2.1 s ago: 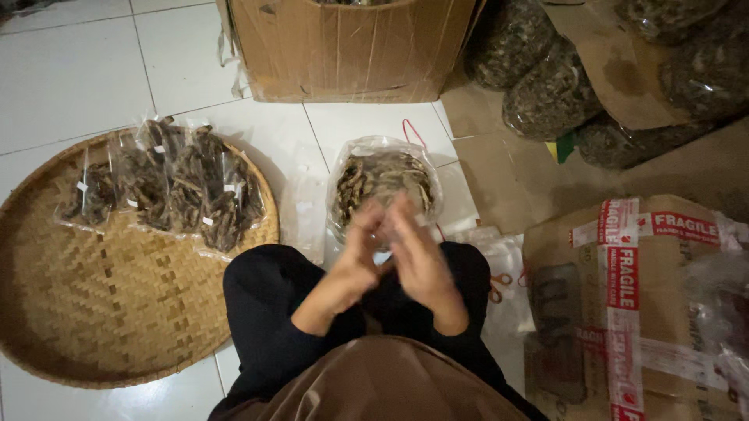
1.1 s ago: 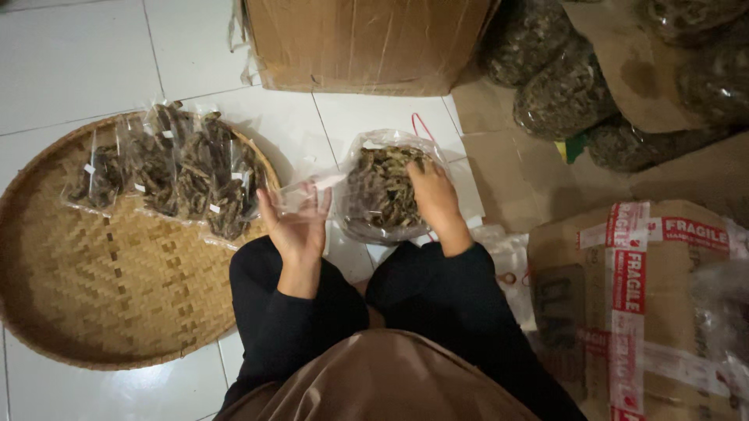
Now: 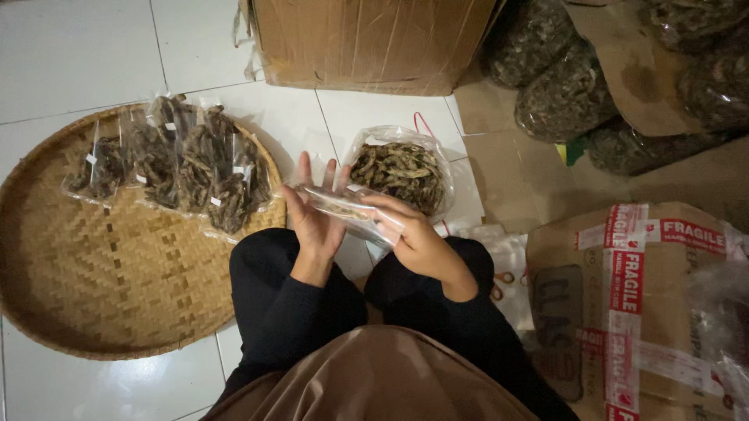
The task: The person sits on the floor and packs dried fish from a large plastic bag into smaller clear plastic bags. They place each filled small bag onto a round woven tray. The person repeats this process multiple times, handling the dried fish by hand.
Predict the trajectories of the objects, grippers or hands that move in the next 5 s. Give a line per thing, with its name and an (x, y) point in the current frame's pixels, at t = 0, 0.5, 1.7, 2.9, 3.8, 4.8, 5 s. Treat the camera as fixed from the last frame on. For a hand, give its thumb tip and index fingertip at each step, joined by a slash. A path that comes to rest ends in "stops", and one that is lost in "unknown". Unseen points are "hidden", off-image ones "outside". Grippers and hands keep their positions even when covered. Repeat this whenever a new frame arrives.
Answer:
small clear plastic bag: (345, 214) (340, 209) (336, 198) (321, 191) (331, 195) (314, 185) (316, 184)
thin dried fish piece: (342, 210) (328, 202) hidden hidden hidden hidden hidden
left hand: (282, 190)/(306, 157) (296, 186)/(311, 160) (289, 181)/(302, 167) (278, 185)/(291, 169) (289, 192)/(317, 172) (283, 189)/(303, 172) (283, 188)/(309, 173)
right hand: (375, 226)/(361, 206) (350, 230)/(333, 218) (381, 222)/(382, 214) (412, 172)/(401, 160) (358, 236)/(349, 203) (413, 181)/(393, 170) (416, 154)/(409, 139)

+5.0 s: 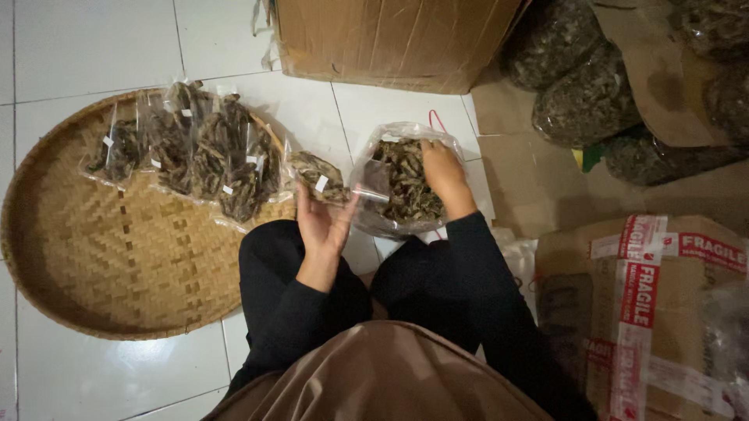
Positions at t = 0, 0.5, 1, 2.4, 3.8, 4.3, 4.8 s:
small clear plastic bag: (330, 180) (328, 177) (356, 188) (353, 185) (356, 184) (334, 181) (330, 177)
slender dried fish piece: hidden (415, 191) (374, 185) (363, 167) hidden hidden hidden
left hand: (298, 183)/(323, 168) (297, 179)/(321, 166) (334, 190)/(361, 176) (330, 185)/(355, 172) (328, 185)/(350, 171) (301, 182)/(327, 167) (294, 181)/(323, 165)
right hand: (430, 155)/(424, 140) (438, 184)/(445, 168) (386, 208)/(388, 198) (378, 206)/(370, 196) (379, 203)/(385, 194) (443, 161)/(432, 145) (443, 170)/(451, 158)

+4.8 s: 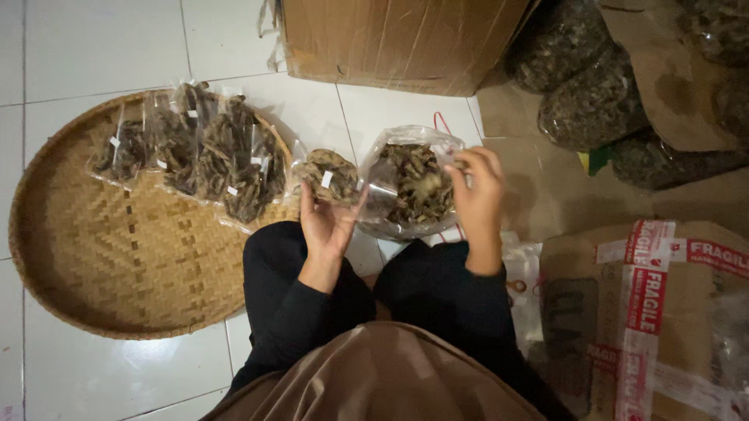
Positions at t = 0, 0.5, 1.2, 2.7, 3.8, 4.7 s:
small clear plastic bag: (337, 178) (335, 178) (349, 188) (354, 188) (336, 190) (346, 186)
long pale dried fish piece: (431, 184) (441, 204) (374, 183) (361, 213) (365, 233) (365, 211)
left hand: (302, 181)/(330, 165) (301, 181)/(325, 163) (322, 185)/(347, 169) (319, 174)/(338, 168) (302, 186)/(325, 166) (312, 183)/(346, 165)
right hand: (449, 171)/(458, 159) (461, 232)/(480, 240) (398, 214)/(404, 205) (396, 242)/(395, 244) (404, 258)/(403, 263) (396, 239)/(395, 242)

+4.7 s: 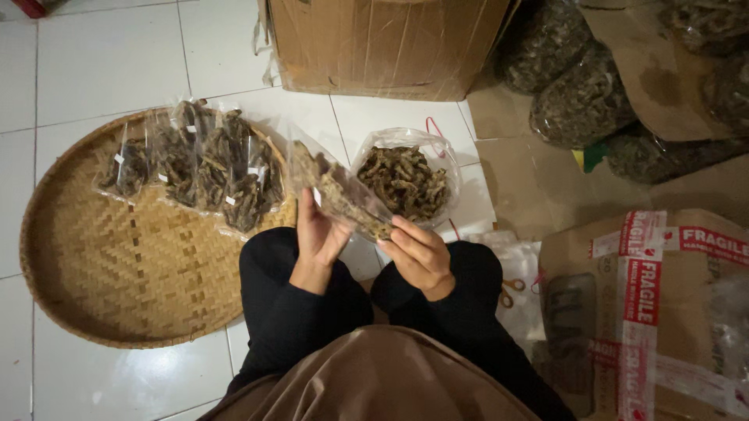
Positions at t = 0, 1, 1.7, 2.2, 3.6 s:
small clear plastic bag: (334, 189) (328, 185) (321, 183) (320, 183) (330, 184)
left hand: (301, 189)/(335, 170) (314, 198)/(337, 183) (286, 185)/(308, 168) (288, 184)/(307, 171) (301, 183)/(325, 170)
right hand: (384, 239)/(383, 241) (390, 207)/(361, 191) (416, 171)/(413, 143) (408, 188)/(405, 179) (382, 190)/(375, 180)

